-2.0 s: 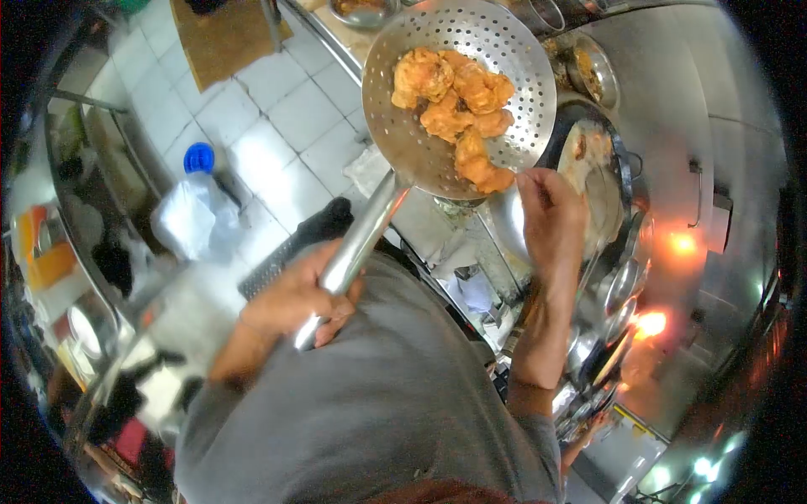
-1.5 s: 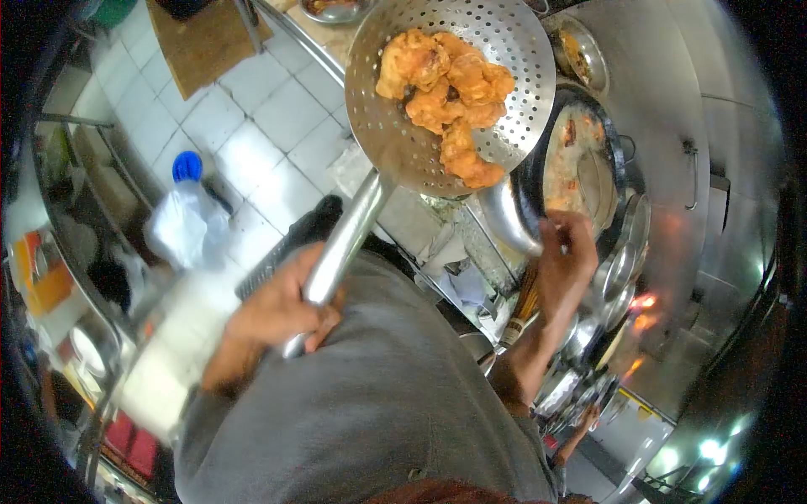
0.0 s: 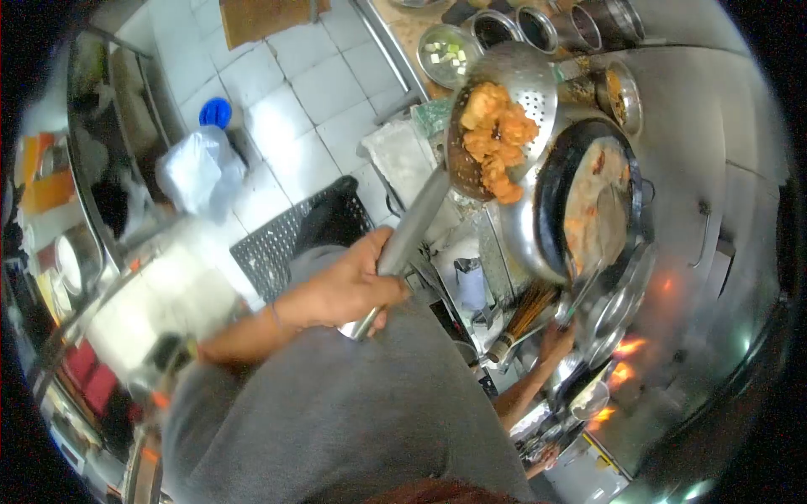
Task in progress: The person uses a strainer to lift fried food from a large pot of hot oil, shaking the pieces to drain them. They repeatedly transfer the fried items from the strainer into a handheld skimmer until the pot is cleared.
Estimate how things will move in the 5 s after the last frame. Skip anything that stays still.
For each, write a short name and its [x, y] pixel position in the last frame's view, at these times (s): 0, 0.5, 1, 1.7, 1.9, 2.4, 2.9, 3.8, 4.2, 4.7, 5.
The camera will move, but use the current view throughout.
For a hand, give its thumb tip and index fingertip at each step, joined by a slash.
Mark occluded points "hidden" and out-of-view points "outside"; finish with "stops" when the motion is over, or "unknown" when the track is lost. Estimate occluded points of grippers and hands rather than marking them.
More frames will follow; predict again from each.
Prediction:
perforated steel skimmer: [502, 121] [508, 134] [503, 168] [495, 167] [489, 155] [489, 157] [489, 157] [489, 157] [490, 158] [497, 106] [458, 17]
wire mesh strainer with green-banded handle: [610, 222] [609, 234] [611, 235] [616, 239] [638, 245] [642, 245] [614, 225] [613, 228] [626, 252] [633, 283] [638, 291]
batch of large golden fried pieces: [497, 136] [513, 153] [520, 159] [495, 157] [484, 151] [484, 155] [486, 154] [486, 154] [487, 154] [494, 103] [450, 17]
left hand: [400, 292]/[407, 255] [405, 341]/[416, 312] [390, 330]/[414, 314] [380, 335]/[395, 305] [399, 267]/[405, 256] [403, 218]/[406, 231] [305, 226]/[314, 228] [378, 225]/[386, 229] [404, 233]/[412, 234] [392, 236]/[399, 229] [355, 166]/[364, 164]
right hand: [553, 320]/[573, 316] [552, 321]/[568, 317] [553, 319]/[565, 313] [561, 333]/[577, 327] [568, 336]/[581, 330] [589, 331]/[593, 324] [589, 322]/[586, 318] [571, 318]/[574, 307] [570, 327]/[570, 319] [562, 336]/[565, 332] [568, 338]/[571, 331]

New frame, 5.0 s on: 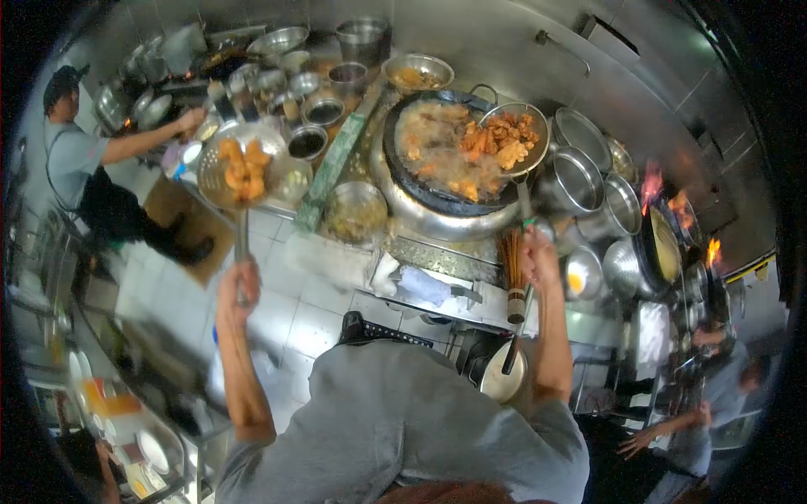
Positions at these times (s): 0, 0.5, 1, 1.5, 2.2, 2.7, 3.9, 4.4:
perforated steel skimmer: [243, 166] [223, 173] [227, 182] [238, 183] [242, 173] [234, 178] [137, 149] [117, 192]
wire mesh strainer with green-banded handle: [513, 137] [524, 118] [480, 135] [469, 152] [510, 96] [495, 108] [495, 127] [496, 124]
batch of large golden fried pieces: [243, 169] [224, 174] [229, 181] [242, 181] [247, 168] [236, 171] [118, 158] [135, 219]
left hand: [246, 264]/[251, 260] [221, 268]/[222, 273] [227, 283]/[232, 279] [233, 288]/[241, 281] [233, 279]/[242, 267] [230, 282]/[237, 272] [138, 231]/[144, 227] [152, 273]/[145, 275]
right hand: [528, 234]/[524, 227] [542, 216]/[543, 203] [554, 254]/[550, 238] [539, 251]/[532, 244] [549, 207]/[546, 198] [573, 186]/[571, 176] [538, 219]/[537, 217] [538, 221]/[537, 214]

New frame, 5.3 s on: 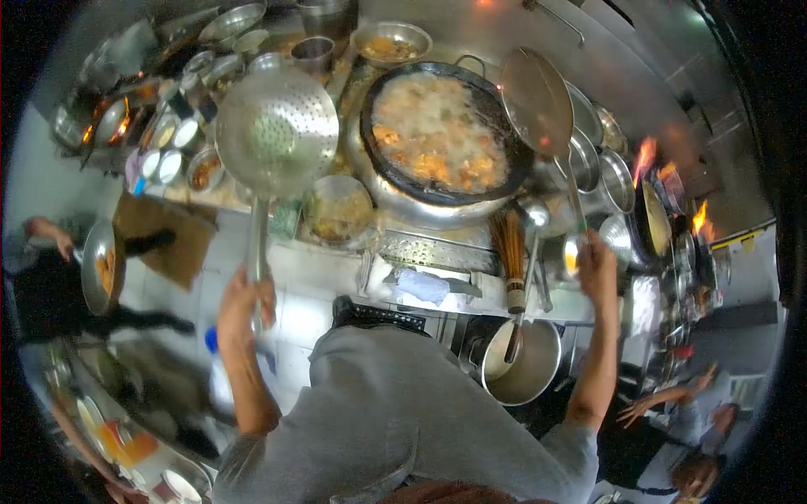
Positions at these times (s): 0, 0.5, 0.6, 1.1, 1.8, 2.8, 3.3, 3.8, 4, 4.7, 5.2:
perforated steel skimmer: [276, 131] [335, 87] [343, 83] [397, 67] [444, 107] [333, 105] [327, 130] [308, 160] [314, 174] [314, 218] [304, 200]
wire mesh strainer with green-banded handle: [537, 101] [471, 109] [466, 110] [506, 99] [524, 59] [488, 114] [494, 105] [452, 109] [412, 85] [485, 123] [481, 137]
batch of small browned fried pieces: hidden hidden hidden [487, 94] [449, 113] [338, 115] [334, 137] [313, 168] [320, 181] [318, 222] [308, 205]
left hand: [263, 285]/[264, 271] [306, 225]/[303, 219] [313, 215]/[308, 210] [366, 158]/[358, 165] [403, 155]/[393, 161] [289, 227]/[295, 224] [283, 265]/[295, 255] [285, 300]/[292, 289] [294, 314]/[300, 302] [304, 327]/[306, 323] [298, 329]/[302, 318]
right hand: [580, 245]/[581, 231] [536, 194]/[531, 191] [530, 193]/[525, 191] [534, 202]/[529, 208] [572, 179]/[573, 163] [532, 205]/[528, 207] [541, 234]/[535, 229] [520, 250]/[512, 239] [507, 248]/[498, 236] [568, 286]/[566, 272] [547, 277]/[548, 258]

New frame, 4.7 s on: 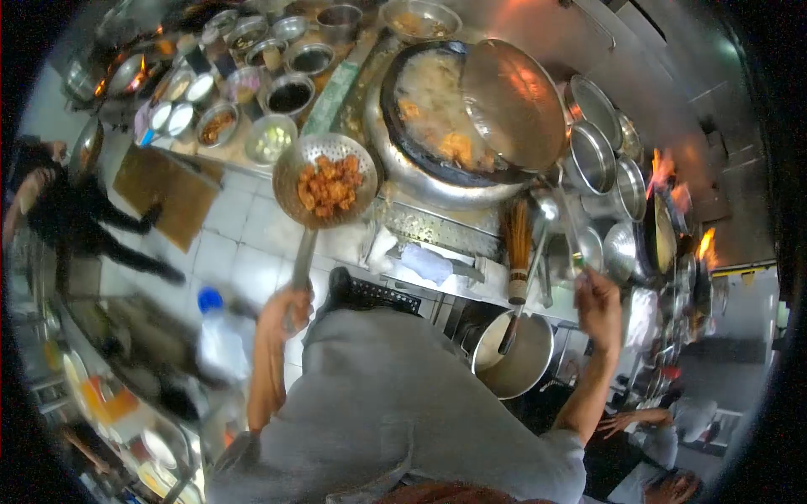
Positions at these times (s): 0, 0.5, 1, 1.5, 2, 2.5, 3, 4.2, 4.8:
perforated steel skimmer: [325, 180] [317, 160] [323, 157] [336, 161] [344, 138] [348, 151] [337, 177] [360, 170] [347, 167]
wire mesh strainer with green-banded handle: [513, 106] [506, 120] [469, 107] [463, 98] [446, 80] [443, 52] [510, 117] [412, 90] [511, 122]
batch of small browned fried pieces: [329, 185] [321, 166] [326, 162] [340, 167] [347, 145] [350, 159] [338, 186] [361, 177] [343, 176]
left hand: [302, 293]/[304, 289] [296, 295]/[301, 284] [302, 293]/[306, 280] [308, 298]/[312, 283] [319, 245]/[318, 242] [316, 261]/[321, 257] [309, 298]/[315, 286] [318, 290]/[325, 282] [309, 295]/[313, 282]
right hand: [577, 282]/[576, 268] [556, 270]/[559, 251] [523, 236]/[522, 222] [527, 221]/[520, 212] [513, 197]/[507, 193] [530, 242]/[526, 223] [563, 290]/[565, 271] [523, 270]/[519, 252] [560, 257]/[557, 240]

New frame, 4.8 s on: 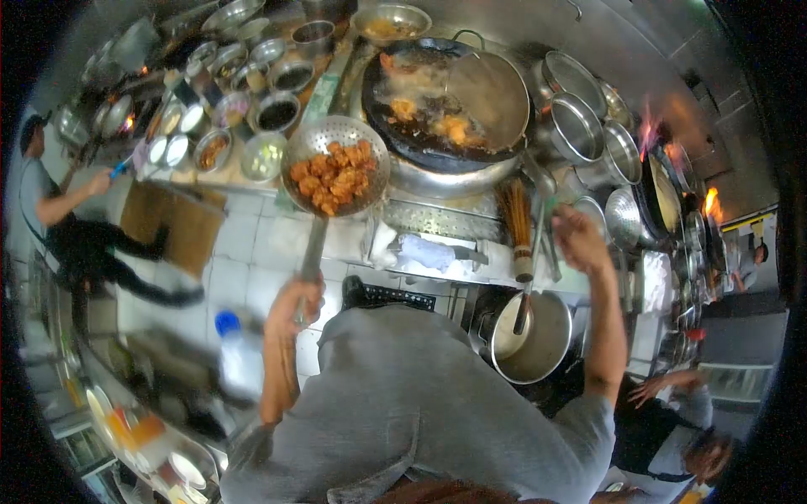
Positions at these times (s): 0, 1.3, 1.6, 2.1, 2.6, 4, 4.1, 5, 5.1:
perforated steel skimmer: [335, 166] [321, 161] [318, 137] [345, 132] [325, 188] [322, 145] [321, 145] [330, 144] [331, 146]
wire mesh strainer with green-banded handle: [485, 101] [490, 91] [493, 72] [462, 18] [478, 61] [425, 45] [410, 44] [398, 73] [396, 70]
batch of small browned fried pieces: [333, 175] [319, 170] [315, 150] [345, 136] [324, 192] [320, 149] [319, 147] [328, 146] [329, 148]
left hand: [314, 292]/[317, 280] [306, 293]/[310, 281] [304, 285]/[309, 272] [316, 269]/[322, 261] [318, 296]/[319, 287] [309, 251]/[312, 247] [309, 250]/[313, 246] [305, 253]/[309, 247] [306, 258]/[309, 252]
right hand: [556, 223]/[552, 208] [534, 181]/[529, 176] [546, 194]/[540, 185] [534, 167]/[527, 153] [544, 149]/[540, 141] [438, 128]/[432, 116] [406, 126]/[404, 112] [448, 225]/[448, 205] [452, 232]/[452, 210]

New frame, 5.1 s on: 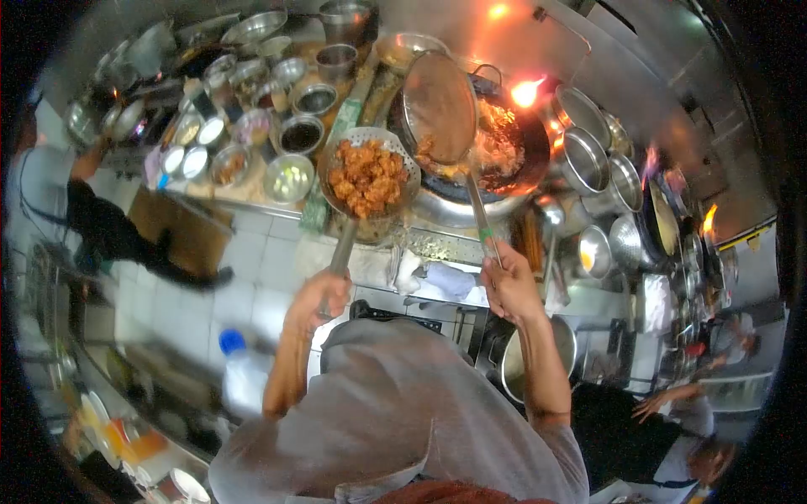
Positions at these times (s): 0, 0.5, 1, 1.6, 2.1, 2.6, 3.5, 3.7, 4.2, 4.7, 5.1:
perforated steel skimmer: [369, 174] [355, 206] [351, 219] [359, 209] [363, 203] [363, 203] [367, 216] [372, 216] [375, 214] [373, 200] [366, 205]
wire mesh strainer with green-banded handle: [440, 107] [490, 90] [513, 118] [529, 100] [512, 146] [504, 145] [497, 151] [468, 154] [456, 132] [468, 82] [545, 113]
batch of small browned fried pieces: [368, 176] [354, 211] [348, 223] [358, 212] [361, 207] [361, 207] [365, 220] [370, 220] [373, 217] [371, 204] [365, 209]
left hand: [341, 283]/[344, 276] [348, 326]/[351, 319] [359, 305]/[354, 313] [353, 300]/[357, 302] [343, 300]/[350, 297] [350, 303]/[352, 298] [357, 340]/[355, 327] [358, 339]/[359, 326] [365, 338]/[365, 327] [361, 313]/[362, 304] [352, 302]/[355, 301]
right hand: [487, 261]/[484, 241] [542, 276]/[538, 261] [582, 260]/[578, 243] [584, 234]/[584, 221] [638, 265]/[626, 245] [576, 243]/[568, 234] [620, 267]/[614, 256] [603, 234]/[596, 224] [568, 245]/[559, 235] [548, 237]/[539, 224] [573, 215]/[570, 206]

